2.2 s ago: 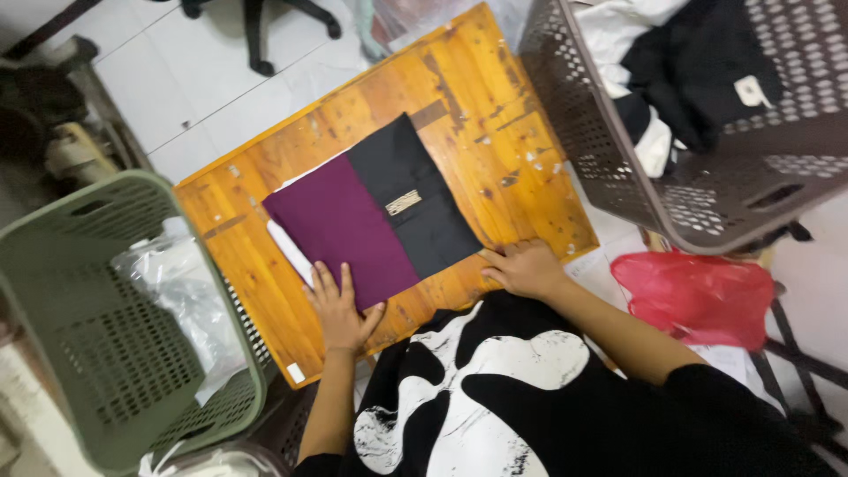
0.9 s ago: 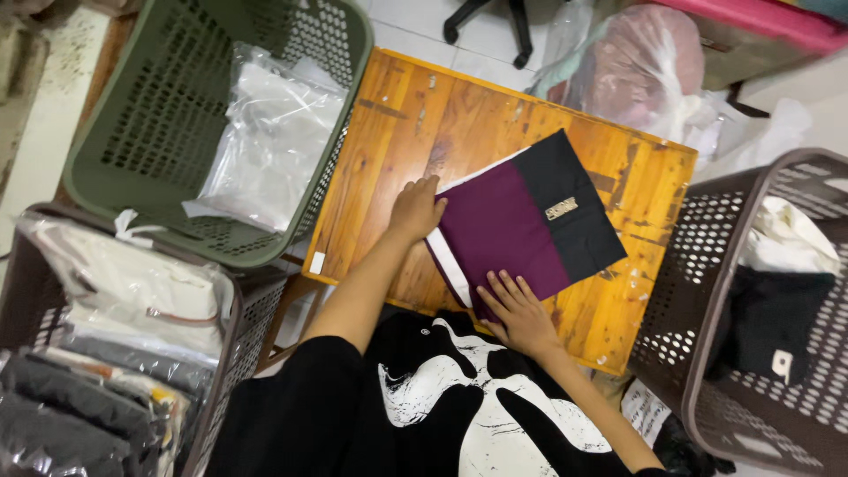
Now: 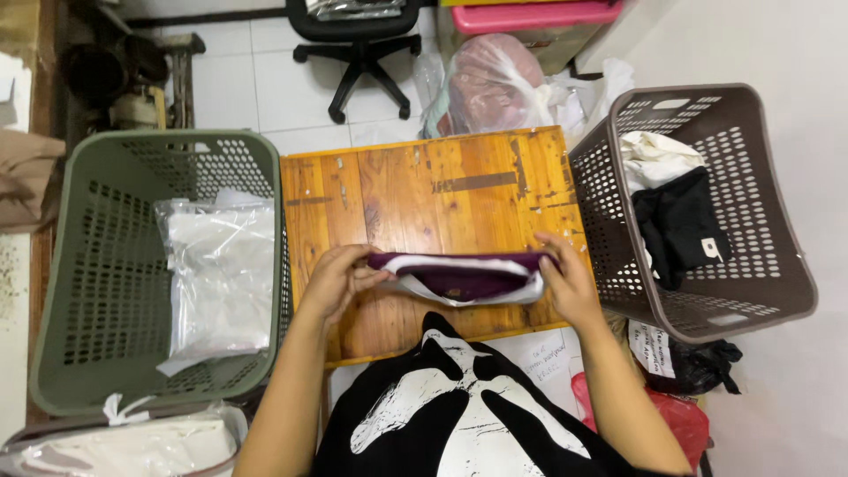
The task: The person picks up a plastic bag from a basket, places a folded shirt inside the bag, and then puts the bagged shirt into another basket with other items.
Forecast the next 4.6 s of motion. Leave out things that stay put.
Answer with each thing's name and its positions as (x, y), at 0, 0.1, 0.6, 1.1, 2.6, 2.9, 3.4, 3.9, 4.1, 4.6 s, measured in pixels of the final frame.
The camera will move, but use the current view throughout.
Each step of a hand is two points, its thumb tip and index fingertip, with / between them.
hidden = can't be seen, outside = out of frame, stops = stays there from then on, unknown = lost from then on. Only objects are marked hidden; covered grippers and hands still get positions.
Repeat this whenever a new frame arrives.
folded white, purple and black shirt: (457, 276) (449, 262) (430, 249) (436, 269) (438, 278) (435, 277) (439, 267) (445, 263) (450, 258) (451, 256)
left hand: (371, 246)/(380, 251) (369, 202)/(380, 212) (389, 296)/(377, 300) (393, 347)/(385, 349) (367, 229)/(371, 240) (367, 232)/(369, 240) (420, 271)/(410, 245) (432, 303)/(426, 276) (417, 313)/(410, 284) (282, 336)/(284, 341)
right hand: (543, 258)/(534, 235) (530, 214)/(526, 189) (488, 280)/(500, 274) (507, 313)/(508, 299) (488, 209)/(487, 212) (486, 207)/(484, 210) (462, 269)/(472, 236) (459, 305)/(458, 270) (463, 309)/(463, 273) (440, 338)/(420, 311)

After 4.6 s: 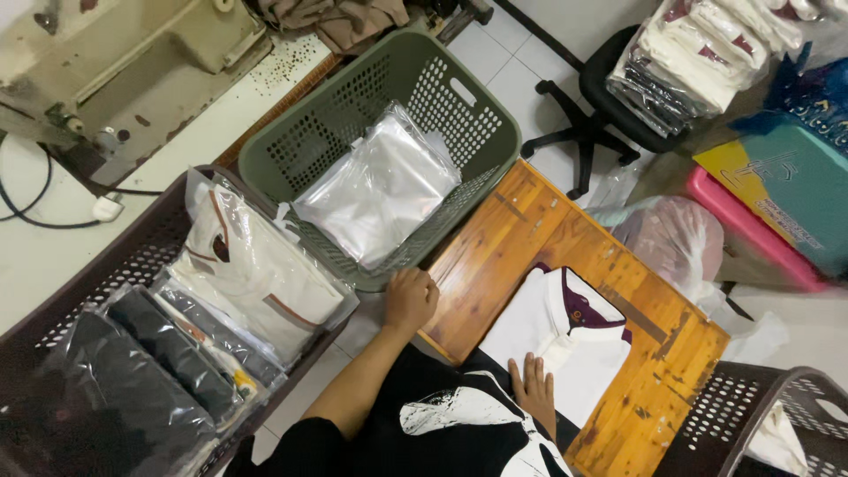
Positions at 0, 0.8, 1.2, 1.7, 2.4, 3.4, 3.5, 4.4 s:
clear plastic bag: hidden (376, 178) (385, 178) (388, 169) (392, 187) (395, 192) (398, 200) (373, 207)
left hand: (428, 285)/(426, 290) (361, 257)/(358, 230) (384, 203)/(363, 210) (338, 175)/(356, 183) (429, 226)/(430, 229) (396, 259)/(395, 235) (397, 264)/(398, 250) (352, 226)/(354, 209)
right hand: (503, 394)/(512, 361) (435, 274)/(439, 244) (411, 233)/(418, 228) (413, 235)/(421, 231) (415, 228)/(426, 198) (412, 236)/(420, 201) (422, 245)/(436, 210) (429, 246)/(437, 222)

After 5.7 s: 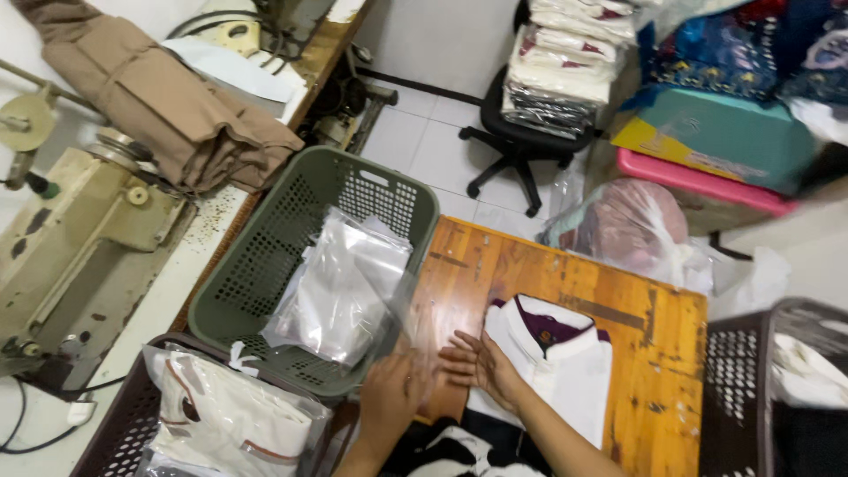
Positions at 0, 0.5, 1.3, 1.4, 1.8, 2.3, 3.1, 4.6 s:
folded white, purple and black shirt: (543, 374) (543, 374) (543, 374) (543, 374) (543, 374) (543, 374) (531, 359) (603, 409)
clear plastic bag: (417, 325) (535, 350) (541, 346) (538, 346) (532, 350) (531, 356) (510, 328) (459, 325)
left hand: (413, 372)/(419, 352) (513, 409)/(526, 389) (479, 382)/(470, 385) (490, 383)/(469, 383) (468, 406)/(458, 403) (458, 408)/(446, 404) (447, 368)/(443, 367) (582, 397)/(553, 368)
right hand: (484, 333)/(451, 334) (541, 381)/(522, 371) (579, 423)/(584, 425) (576, 423)/(582, 425) (579, 428)/(584, 428) (580, 439)/(585, 438) (595, 390)/(601, 386) (657, 421)/(666, 402)

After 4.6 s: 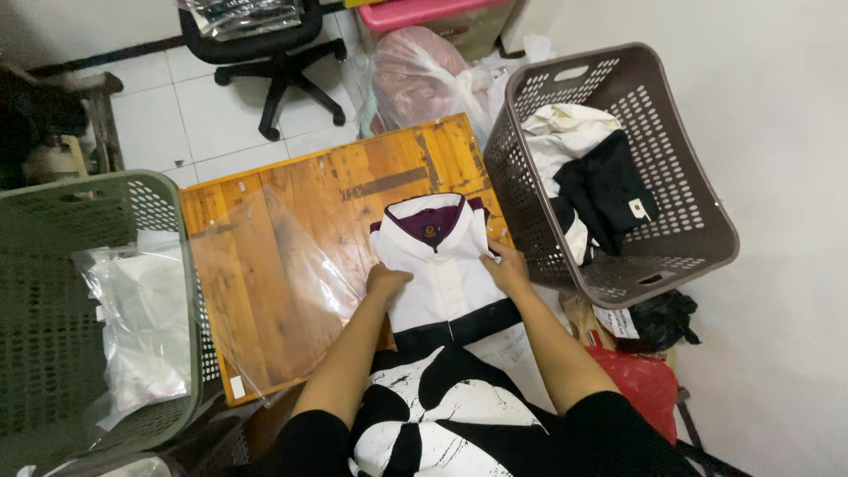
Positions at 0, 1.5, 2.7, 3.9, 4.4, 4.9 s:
folded white, purple and black shirt: (441, 276) (425, 279) (370, 349) (332, 341) (334, 329) (327, 324)
clear plastic bag: (272, 291) (263, 287) (255, 277) (242, 279) (231, 294) (225, 282)
left hand: (416, 278)/(389, 269) (319, 357)/(315, 330) (328, 340)/(310, 324) (302, 337)/(297, 329) (284, 331)/(288, 307) (287, 325)/(278, 298)
right hand: (482, 257)/(483, 238) (448, 285)/(433, 257) (429, 365)/(393, 344) (370, 349)/(351, 332) (379, 332)/(342, 321) (361, 329)/(326, 318)

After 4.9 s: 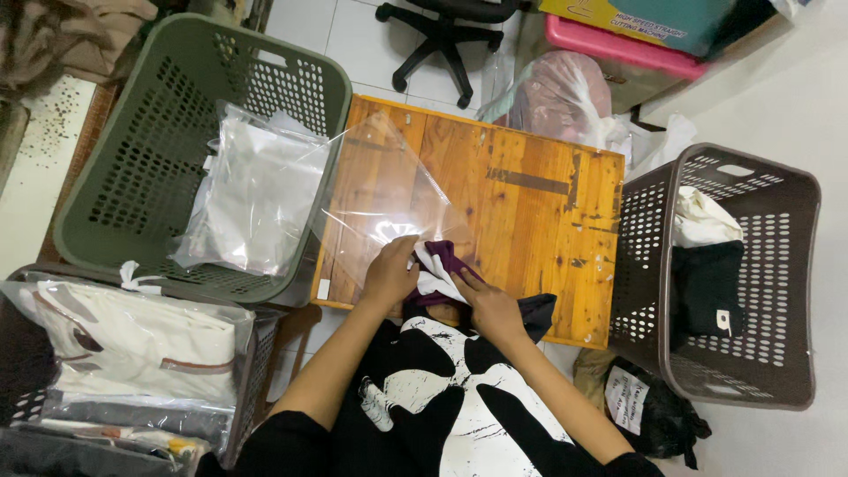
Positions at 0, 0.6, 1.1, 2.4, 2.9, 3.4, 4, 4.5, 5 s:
folded white, purple and black shirt: (450, 281) (443, 267) (447, 262) (434, 249) (410, 244) (427, 235) (422, 252) (432, 259) (435, 263)
clear plastic bag: (387, 199) (398, 199) (403, 199) (405, 191) (391, 194) (394, 198) (403, 201) (415, 205) (416, 210)
left hand: (416, 264)/(417, 237) (429, 271)/(439, 265) (402, 272)/(394, 241) (417, 270)/(418, 266) (411, 278)/(412, 276) (413, 279)/(404, 264) (392, 268)/(394, 260) (392, 282)/(401, 281) (384, 276)/(396, 276)
right hand: (479, 302)/(451, 276) (474, 288)/(449, 262) (475, 281)/(459, 251) (458, 271)/(446, 242) (423, 266)/(422, 263) (437, 254)/(443, 254) (448, 272)/(438, 235) (457, 299)/(455, 281) (445, 334)/(439, 303)

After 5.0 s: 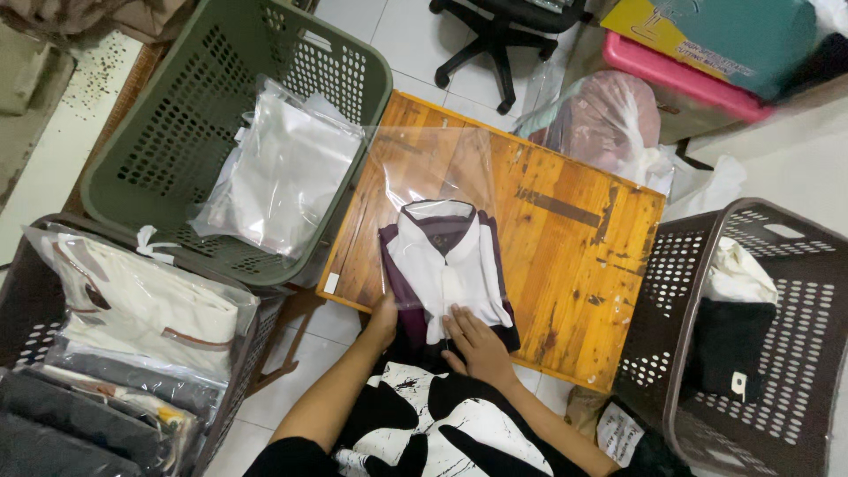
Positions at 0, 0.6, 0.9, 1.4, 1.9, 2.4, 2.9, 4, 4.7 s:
folded white, purple and black shirt: (445, 276) (441, 262) (428, 264) (420, 269) (418, 271) (420, 269) (428, 269) (418, 259) (428, 257)
clear plastic bag: (435, 216) (428, 211) (424, 210) (412, 209) (412, 211) (414, 213) (411, 207) (411, 199) (418, 196)
left hand: (391, 278)/(404, 279) (406, 285)/(417, 285) (381, 281)/(387, 271) (403, 318)/(361, 274) (370, 304)/(359, 287) (386, 296)/(355, 277) (391, 296)/(389, 291) (379, 297)/(374, 270) (418, 296)/(427, 285)
right hand: (443, 352)/(442, 319) (439, 332)/(418, 305) (423, 357)/(412, 325) (470, 281)/(484, 268) (475, 273)/(483, 264) (461, 297)/(486, 275) (391, 302)/(377, 264) (427, 281)/(444, 254) (419, 237)/(453, 214)

